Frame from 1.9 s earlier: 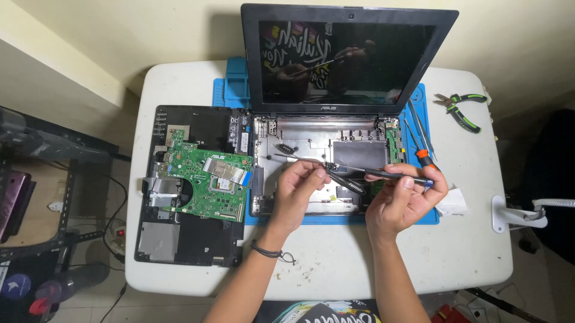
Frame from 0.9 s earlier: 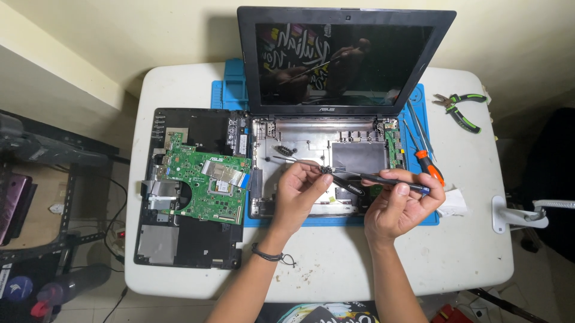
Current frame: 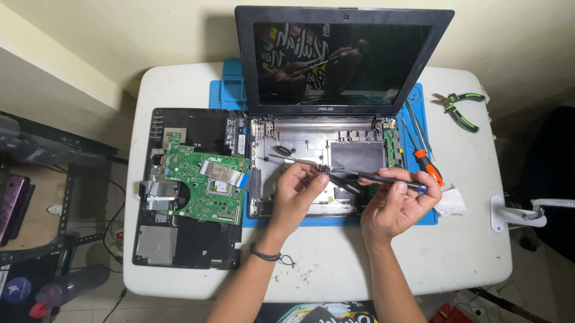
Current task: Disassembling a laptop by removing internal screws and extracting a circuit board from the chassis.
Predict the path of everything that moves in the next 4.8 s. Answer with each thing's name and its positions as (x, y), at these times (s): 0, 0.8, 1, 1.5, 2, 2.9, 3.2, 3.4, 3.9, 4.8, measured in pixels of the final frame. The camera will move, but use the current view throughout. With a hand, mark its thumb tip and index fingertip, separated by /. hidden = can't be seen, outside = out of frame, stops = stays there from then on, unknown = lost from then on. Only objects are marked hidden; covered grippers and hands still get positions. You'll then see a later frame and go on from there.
black precision screwdriver with blue cap: (364, 175) (362, 174) (363, 174) (364, 175) (384, 177) (393, 179) (393, 179) (395, 179) (400, 182) (480, 179)
left hand: (327, 176)/(323, 174) (323, 174)/(324, 177) (323, 174)/(324, 175) (327, 175)/(324, 176) (297, 162)/(303, 155) (295, 161)/(300, 152) (296, 162)/(300, 151) (296, 162)/(301, 150) (302, 166)/(304, 155) (311, 169)/(307, 155)
right hand: (404, 186)/(422, 177) (403, 186)/(422, 178) (405, 185)/(423, 177) (405, 185)/(423, 176) (430, 186)/(445, 177) (445, 189)/(459, 183) (446, 189)/(459, 183) (447, 190)/(459, 184) (451, 187)/(463, 184) (550, 203)/(566, 205)

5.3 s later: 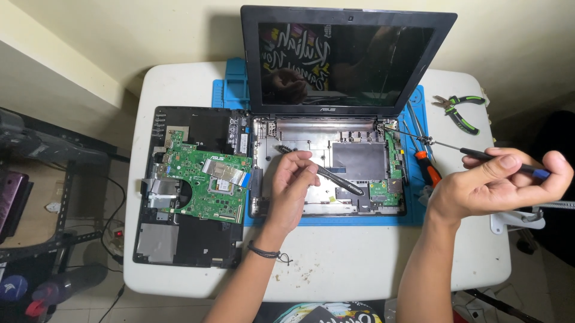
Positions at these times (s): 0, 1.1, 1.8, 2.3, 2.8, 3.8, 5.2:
black precision screwdriver with blue cap: (465, 151) (459, 105) (462, 97) (457, 90) (458, 86) (456, 88) (460, 97)
right hand: (521, 161)/(546, 157) (494, 89)/(523, 65) (488, 69)/(534, 48) (506, 68)/(521, 37) (490, 54)/(524, 30) (474, 56)/(508, 38) (492, 60)/(513, 48)

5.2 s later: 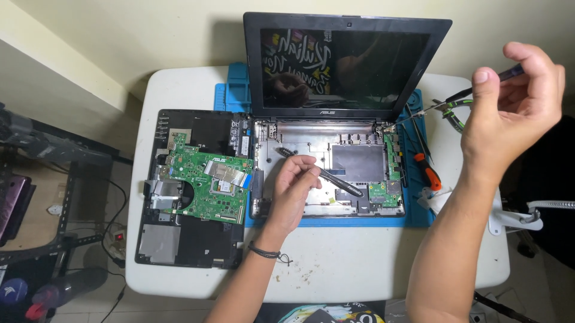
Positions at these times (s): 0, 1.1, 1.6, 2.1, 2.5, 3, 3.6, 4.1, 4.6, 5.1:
black precision screwdriver with blue cap: (454, 99) (452, 100) (443, 101) (449, 121) (384, 126) (353, 131) stops
flat ribbon cable with blue tab: (228, 173) (228, 173) (228, 173) (228, 173) (228, 173) (228, 173) (228, 173) (228, 173) (226, 169) (312, 158)
left hand: (316, 172)/(315, 162) (316, 172)/(315, 162) (316, 172)/(315, 162) (341, 196)/(342, 189) (339, 190)/(339, 180) (339, 191)/(338, 180) (317, 174)/(313, 177) (324, 175)/(319, 176) (324, 170)/(322, 169) (321, 165)/(320, 165)
right hand: (484, 63)/(504, 51) (484, 64)/(497, 65) (471, 71)/(480, 66) (519, 106)/(523, 106) (405, 119)/(407, 118) (384, 129)/(387, 130) (333, 186)/(335, 177) (277, 181)/(274, 168) (252, 180)/(255, 164) (337, 183)/(340, 172)

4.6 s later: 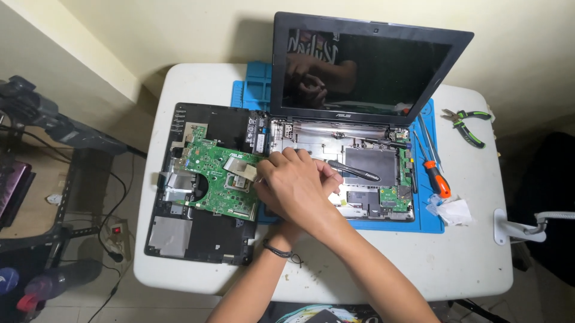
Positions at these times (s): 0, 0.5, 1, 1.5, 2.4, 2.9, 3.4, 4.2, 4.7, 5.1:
black and white toothbrush: (336, 165) (336, 165) (348, 171) (379, 153) (357, 173) (385, 158) (374, 151) (371, 180) stops
flat ribbon cable with blue tab: (243, 168) (328, 161) (322, 163) (318, 166) (313, 165) (333, 167) (343, 181) (335, 189) (332, 186) (332, 181)
left hand: (339, 174)/(337, 173) (337, 169)/(336, 169) (327, 168)/(327, 166) (326, 167)/(323, 169) (326, 167)/(313, 174) (338, 175)/(327, 180) (329, 197)/(337, 163) (333, 175)/(333, 169) (327, 173)/(326, 167) (325, 169)/(325, 164)
right hand: (267, 180)/(272, 164) (350, 187)/(354, 177) (360, 178)/(361, 171) (387, 183)/(390, 176) (375, 188)/(380, 188) (369, 176)/(367, 176) (348, 172)/(350, 179) (391, 181)/(391, 188) stops

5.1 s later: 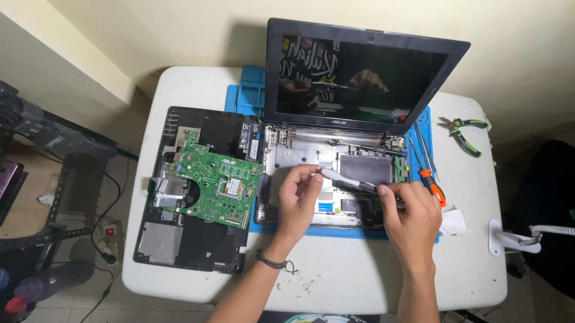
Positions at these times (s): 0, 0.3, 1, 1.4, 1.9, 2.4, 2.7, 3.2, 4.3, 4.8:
black and white toothbrush: (363, 186) (346, 182) (351, 175) (349, 182) (345, 174) (325, 201) (338, 197) (370, 185) (359, 186) (366, 189)
flat ribbon cable with blue tab: (325, 188) (327, 191) (333, 187) (330, 191) (328, 188) (328, 178) (333, 180) (335, 187) (331, 172) (330, 172)
left hand: (319, 176)/(319, 170) (320, 174)/(316, 169) (332, 187)/(333, 182) (329, 191)/(327, 192) (328, 187)/(320, 181) (326, 186)/(314, 178) (330, 190)/(318, 181) (335, 188)/(328, 167) (328, 185)/(318, 158) (320, 179)/(309, 156)
right hand: (383, 186)/(385, 194) (344, 196)/(349, 188) (346, 186)/(343, 181) (339, 199)/(340, 191) (337, 193)/(342, 185) (335, 190)/(338, 182) (345, 182)/(343, 177) (346, 179)/(346, 171) (376, 188)/(378, 192) (382, 189)/(383, 195)

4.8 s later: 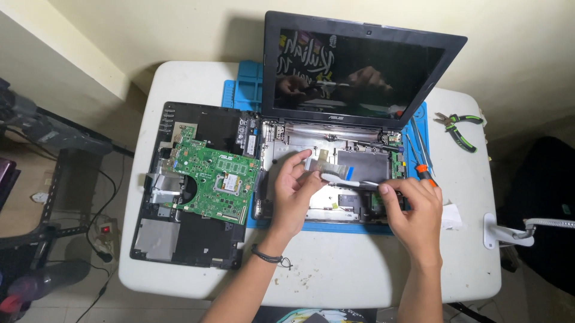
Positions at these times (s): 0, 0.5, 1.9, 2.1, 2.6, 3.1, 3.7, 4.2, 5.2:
black and white toothbrush: (365, 185) (375, 187) (367, 175) (370, 185) (369, 193) (380, 184) (360, 180) (366, 181) (360, 167)
flat ribbon cable with blue tab: (329, 168) (327, 167) (333, 175) (326, 170) (328, 171) (328, 172) (333, 186) (329, 187) (333, 185)
left hand: (320, 175)/(309, 152) (319, 172)/(309, 152) (333, 183)/(330, 177) (329, 177)/(323, 173) (323, 177)/(324, 176) (322, 177)/(321, 182) (327, 182)/(329, 184) (321, 187)/(327, 173) (330, 182)/(334, 175)
right hand: (381, 186)/(382, 192) (391, 187)/(390, 197) (356, 177)/(358, 165) (382, 189)/(372, 191) (386, 196)/(385, 205) (399, 192)/(396, 198) (375, 175)/(360, 172) (384, 180)/(386, 187) (338, 191)/(341, 178)

